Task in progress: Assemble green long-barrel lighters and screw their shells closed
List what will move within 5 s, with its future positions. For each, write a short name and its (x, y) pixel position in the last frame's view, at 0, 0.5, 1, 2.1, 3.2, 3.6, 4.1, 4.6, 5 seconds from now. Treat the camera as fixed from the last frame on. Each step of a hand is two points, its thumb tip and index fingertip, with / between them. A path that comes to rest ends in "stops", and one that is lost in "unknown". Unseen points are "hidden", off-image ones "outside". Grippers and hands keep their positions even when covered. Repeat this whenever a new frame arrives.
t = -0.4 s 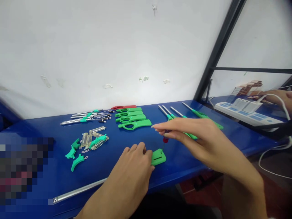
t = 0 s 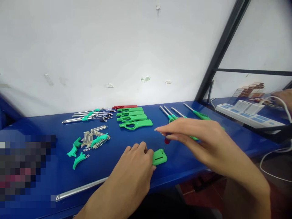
green long-barrel lighter: (120, 173) (120, 172) (123, 174) (137, 135) (160, 125) (156, 126) (153, 126) (139, 130) (135, 129)
small screwdriver with clear and red handle: (167, 141) (188, 121) (158, 131) (151, 148) stops
left hand: (150, 164)/(152, 161) (147, 168)/(154, 163) (149, 161)/(155, 157) (128, 129)/(132, 132) (150, 145)/(160, 114) (144, 141)/(151, 109) (138, 132)/(148, 109) (138, 131)/(145, 120) (130, 128)/(139, 121)
right hand: (169, 135)/(156, 132) (197, 107)/(195, 109) (160, 130)/(163, 130) (182, 131)/(158, 117) (174, 145)/(163, 116) (177, 146)/(161, 112) (178, 143)/(159, 116) (173, 117)/(165, 115) (164, 131)/(160, 122)

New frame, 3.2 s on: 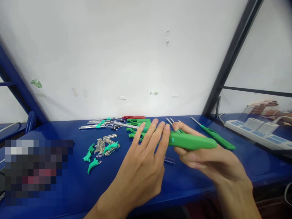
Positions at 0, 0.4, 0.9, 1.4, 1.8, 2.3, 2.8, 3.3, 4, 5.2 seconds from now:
green long-barrel lighter: (169, 137) (166, 138) (163, 138) (150, 140) (146, 139) (140, 140) (160, 126) (182, 133) (195, 142) (195, 142)
green lighter shell half: (150, 135) (150, 135) (150, 135) (150, 135) (150, 135) (150, 135) (150, 135) (150, 135) (145, 135) (136, 171)
left hand: (160, 156)/(171, 127) (155, 151)/(163, 122) (150, 143)/(160, 122) (151, 141)/(157, 132) (145, 138)/(151, 133) (135, 135)/(143, 130) (138, 132)/(143, 112) (126, 128)/(130, 123) (112, 123)/(117, 121) (99, 121)/(106, 119)
right hand: (184, 157)/(173, 130) (187, 158)/(172, 126) (188, 155)/(170, 129) (183, 131)/(174, 128) (174, 143)/(171, 135) (172, 149)/(169, 131) (193, 130)/(192, 123) (189, 132)/(191, 131) (159, 140)/(156, 136) (138, 169)/(138, 169)

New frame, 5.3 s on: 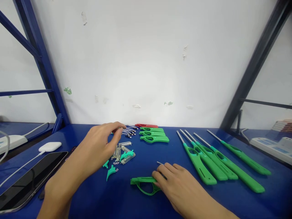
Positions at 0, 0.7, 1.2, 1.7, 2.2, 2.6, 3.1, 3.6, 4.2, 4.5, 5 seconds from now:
green lighter shell half: (154, 184) (156, 183) (154, 183) (158, 193) (162, 199) (162, 200) (163, 200) stops
green lighter shell half: (155, 139) (168, 152) (172, 152) stops
metal barrel with teal collar and wires: hidden hidden (114, 130) (117, 153) (128, 193) (129, 195) stops
teal plastic trigger: (111, 172) (111, 172) (111, 172) (111, 172) (111, 172) (111, 172) (111, 172) (111, 172) (113, 168) (111, 171) (150, 198)
left hand: (124, 129)/(127, 127) (115, 134)/(116, 130) (116, 133)/(117, 128) (119, 157)/(127, 149) (126, 197)/(138, 184) (121, 195)/(138, 189) (134, 200)/(138, 198) (137, 194)/(135, 204) (120, 178)/(123, 173) (108, 172)/(111, 168) (140, 194)/(151, 193)
right hand: (158, 180)/(155, 180) (168, 156)/(164, 143) (163, 189)/(156, 181) (170, 202)/(162, 187) (174, 209)/(166, 178) (175, 209)/(166, 185) (174, 207)/(168, 195) (168, 202)/(164, 202) (173, 200)/(165, 202) stops

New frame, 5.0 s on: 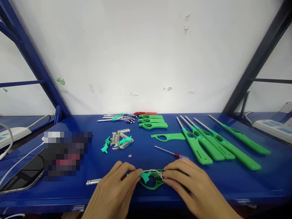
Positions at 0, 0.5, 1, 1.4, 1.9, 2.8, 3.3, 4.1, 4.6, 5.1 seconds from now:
teal plastic trigger: (146, 176) (152, 180) (154, 180) (156, 182) (156, 179) (156, 178) (157, 176) stops
left hand: (135, 174)/(146, 172) (139, 176)/(147, 181) (141, 175)/(149, 180) (143, 176)/(153, 180) (139, 173)/(153, 173) (138, 170)/(154, 170) (138, 169)/(155, 171) (140, 170)/(153, 172) (141, 171)/(153, 170) (139, 169)/(152, 170)

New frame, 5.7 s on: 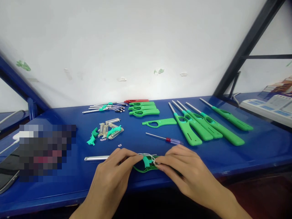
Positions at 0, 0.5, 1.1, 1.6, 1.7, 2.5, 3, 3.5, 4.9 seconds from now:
metal barrel with teal collar and wires: (119, 158) (119, 158) (117, 161) (115, 163) (114, 163) (115, 163) stops
left hand: (131, 157)/(143, 158) (131, 157)/(143, 157) (140, 168)/(147, 159) (141, 168)/(148, 159) (141, 168)/(147, 159) (142, 167)/(147, 161) (142, 169)/(147, 161) (121, 161)/(129, 157) (127, 163)/(140, 160)
right hand: (160, 166)/(154, 164) (159, 168)/(153, 167) (160, 166)/(155, 168) (158, 163)/(154, 166) (158, 162)/(155, 166) (158, 166)/(156, 170) (159, 169)/(155, 170) (157, 170)/(156, 168) (158, 170)/(151, 162)

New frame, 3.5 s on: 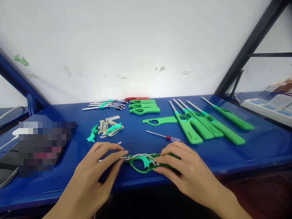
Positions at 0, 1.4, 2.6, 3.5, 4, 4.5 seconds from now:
clear fuel tank: hidden hidden hidden (106, 131) (144, 134) (177, 119)
left hand: (121, 158)/(129, 154) (127, 160)/(140, 158) (126, 162)/(140, 157) (111, 133)/(110, 135) (139, 131)/(135, 136) (114, 140)/(116, 139)
right hand: (157, 168)/(155, 165) (158, 167)/(151, 159) (158, 167)/(151, 162) (160, 161)/(152, 154) (146, 139)/(141, 117) (168, 118)/(160, 117)

